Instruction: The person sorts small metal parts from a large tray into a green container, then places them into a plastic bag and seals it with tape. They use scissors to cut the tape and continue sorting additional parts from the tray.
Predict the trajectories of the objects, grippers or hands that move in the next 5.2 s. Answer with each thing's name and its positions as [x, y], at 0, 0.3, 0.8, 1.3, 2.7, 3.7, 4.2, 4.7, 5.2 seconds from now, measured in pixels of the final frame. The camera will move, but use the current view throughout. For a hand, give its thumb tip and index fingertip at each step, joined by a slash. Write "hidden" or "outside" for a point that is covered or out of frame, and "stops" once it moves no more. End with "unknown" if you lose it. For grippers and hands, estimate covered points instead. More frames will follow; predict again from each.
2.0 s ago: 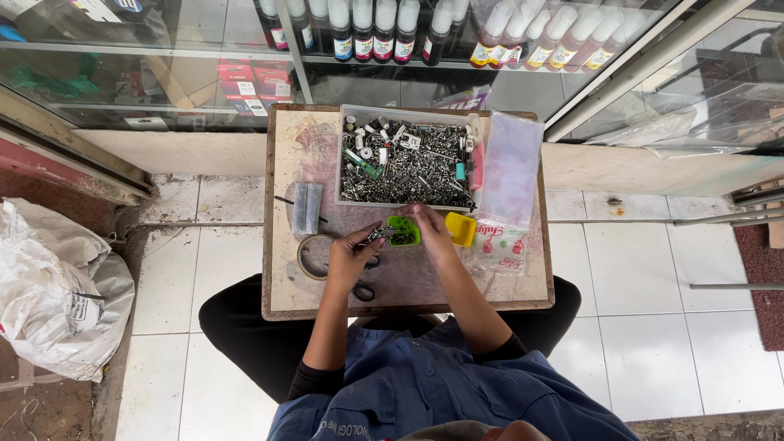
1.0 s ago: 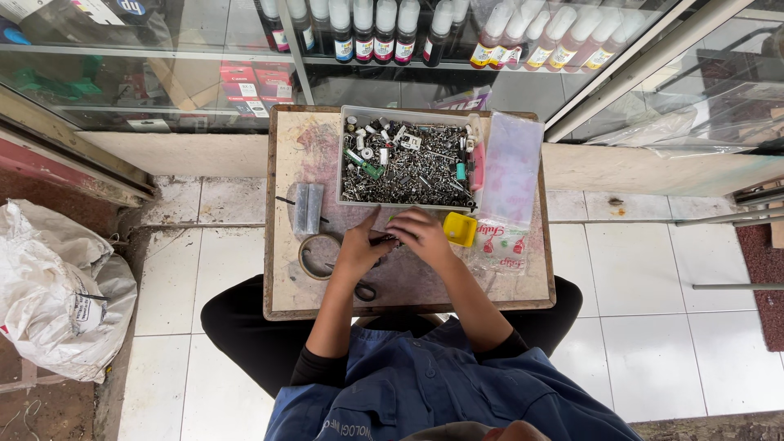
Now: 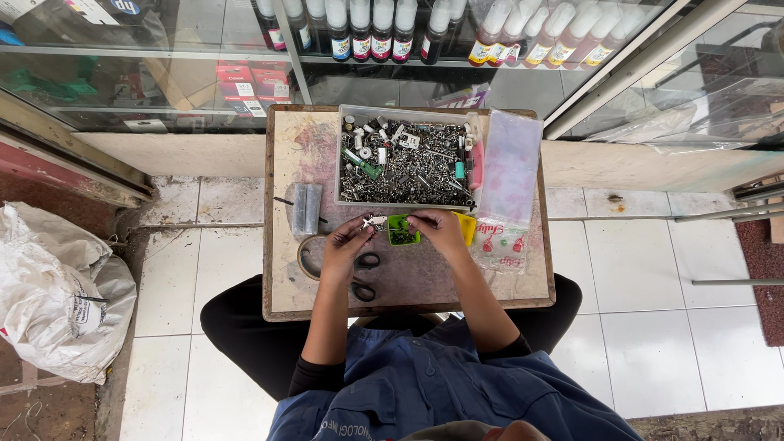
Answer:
small silver metal bracket: [375, 222] [372, 222] [377, 220] [384, 224] [402, 231] [371, 223] [385, 229] [397, 245] [396, 234]
left hand: [372, 229]/[366, 217] [369, 229]/[363, 218] [373, 228]/[368, 217] [381, 227]/[378, 217] [395, 237]/[394, 222] [365, 227]/[363, 215] [379, 233]/[376, 216] [389, 243]/[389, 221] [387, 232]/[388, 216]
right hand: [408, 220]/[409, 215] [411, 217]/[408, 212] [409, 225]/[404, 219] [394, 229]/[392, 218] [407, 221]/[400, 220] [413, 209]/[403, 213] [397, 226]/[386, 207] [389, 235]/[387, 234] [411, 218]/[404, 210]

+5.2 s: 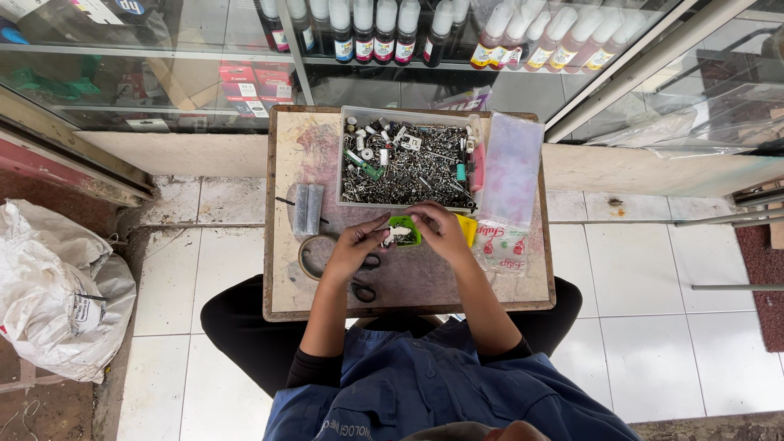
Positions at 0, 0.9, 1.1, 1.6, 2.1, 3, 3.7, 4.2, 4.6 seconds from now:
small silver metal bracket: [397, 234] [415, 214] [420, 212] [443, 208] [449, 216] [449, 217] [455, 219] [441, 225] [437, 226]
left hand: [388, 232]/[389, 216] [404, 222]/[405, 214] [406, 222]/[406, 215] [402, 221]/[403, 214] [396, 219]/[399, 211] [398, 229]/[402, 213] [351, 233]/[358, 222] [315, 258]/[316, 251] [370, 285]/[358, 283]
right hand: [412, 218]/[405, 210] [415, 219]/[416, 201] [418, 218]/[420, 200] [442, 210]/[446, 195] [450, 216]/[453, 200] [451, 217]/[452, 202] [457, 218]/[457, 203] [443, 224]/[442, 210] [440, 227]/[439, 212]

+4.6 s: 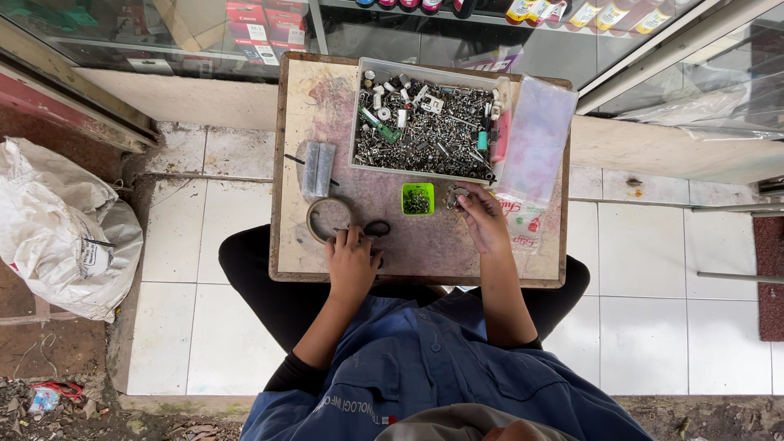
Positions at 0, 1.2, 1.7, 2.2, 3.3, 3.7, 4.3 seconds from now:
small silver metal bracket: [454, 196] [445, 190] [452, 187] [465, 186] [500, 184] [461, 184] [427, 188]
left hand: [379, 252]/[368, 248] [441, 205]/[432, 197] [434, 192]/[438, 192] [426, 183]/[436, 169] [470, 104]/[465, 90] [460, 205]/[456, 177] [430, 203]/[420, 179]
right hand: [458, 198]/[458, 181] [444, 194]/[454, 175] [450, 189]/[458, 172] [476, 185]/[468, 173] [510, 188]/[507, 172] [452, 192]/[471, 160] [437, 193]/[437, 172]

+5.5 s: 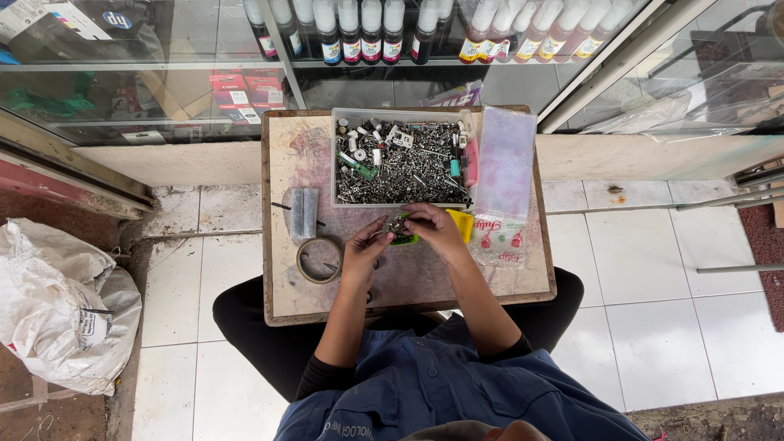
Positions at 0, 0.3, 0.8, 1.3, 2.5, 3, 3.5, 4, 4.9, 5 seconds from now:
small silver metal bracket: [397, 224] [390, 224] [393, 212] [391, 213] [409, 155] hidden hidden hidden hidden hidden
left hand: [393, 233]/[385, 216] [386, 235]/[382, 220] [389, 223]/[386, 208] [389, 224]/[385, 208] [376, 175]/[384, 174] [381, 205]/[375, 190] [398, 250]/[386, 215] [374, 247]/[356, 219] [343, 245]/[340, 231] [343, 246]/[341, 233]
right hand: [404, 223]/[403, 205] [404, 224]/[400, 215] [400, 211]/[401, 202] [402, 209]/[402, 202] [410, 156]/[412, 146] [408, 184]/[407, 180] [412, 245]/[405, 211] [407, 255]/[400, 223] [490, 252]/[497, 245] [493, 252]/[495, 245]

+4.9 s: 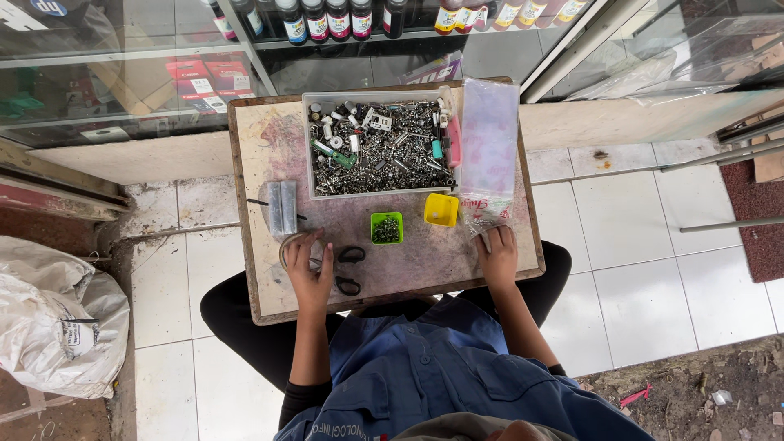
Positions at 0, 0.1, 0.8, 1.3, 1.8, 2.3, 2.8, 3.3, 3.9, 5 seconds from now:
single clear plastic bag: hidden hidden [487, 223] [491, 229] [495, 229] [498, 219] [431, 228] [393, 274] [372, 258] [374, 231]
left hand: [326, 241]/[322, 227] [326, 242]/[323, 230] [378, 258]/[377, 248] [488, 249]/[504, 224] [498, 231]/[494, 225] [483, 289]/[487, 208] [392, 253]/[390, 251] [394, 264]/[381, 272] [377, 255]/[364, 269] [375, 255]/[346, 233]
right hand: [479, 234]/[486, 226] [482, 234]/[484, 227] [479, 233]/[488, 236] [489, 235]/[489, 234] [504, 227]/[505, 227] [550, 160]/[549, 153] [473, 179]/[470, 174] [393, 272]/[386, 255] [403, 265]/[377, 236] [391, 236]/[385, 233]

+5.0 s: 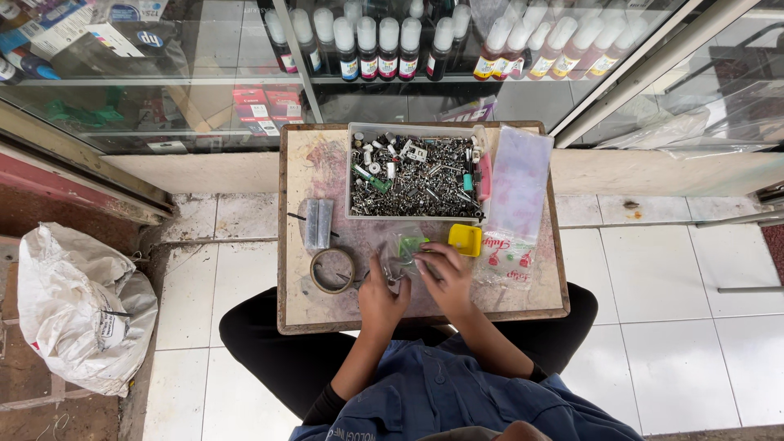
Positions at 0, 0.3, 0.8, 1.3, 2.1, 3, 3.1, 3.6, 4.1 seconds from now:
small green plastic container: [413, 247] [413, 247] [413, 247] [413, 247] [413, 247] [420, 253] [421, 254] [435, 294] [428, 290]
single clear plastic bag: [404, 251] [393, 245] [387, 244] [360, 250] [361, 251] [381, 250] [382, 250] [395, 261] [407, 255]
left hand: [402, 275]/[376, 252] [377, 265]/[350, 232] [366, 255]/[371, 240] [335, 257]/[337, 244] [341, 259]/[343, 245] [366, 257]/[369, 245] [366, 258]/[369, 246] [381, 257]/[384, 243] [399, 263]/[402, 248]
right hand: [420, 257]/[414, 253] [424, 247]/[414, 241] [420, 271]/[425, 235] [407, 292]/[401, 281] [396, 270]/[396, 264] [417, 268]/[424, 234] [417, 269]/[426, 240] [441, 321]/[439, 256] [425, 318]/[436, 247]

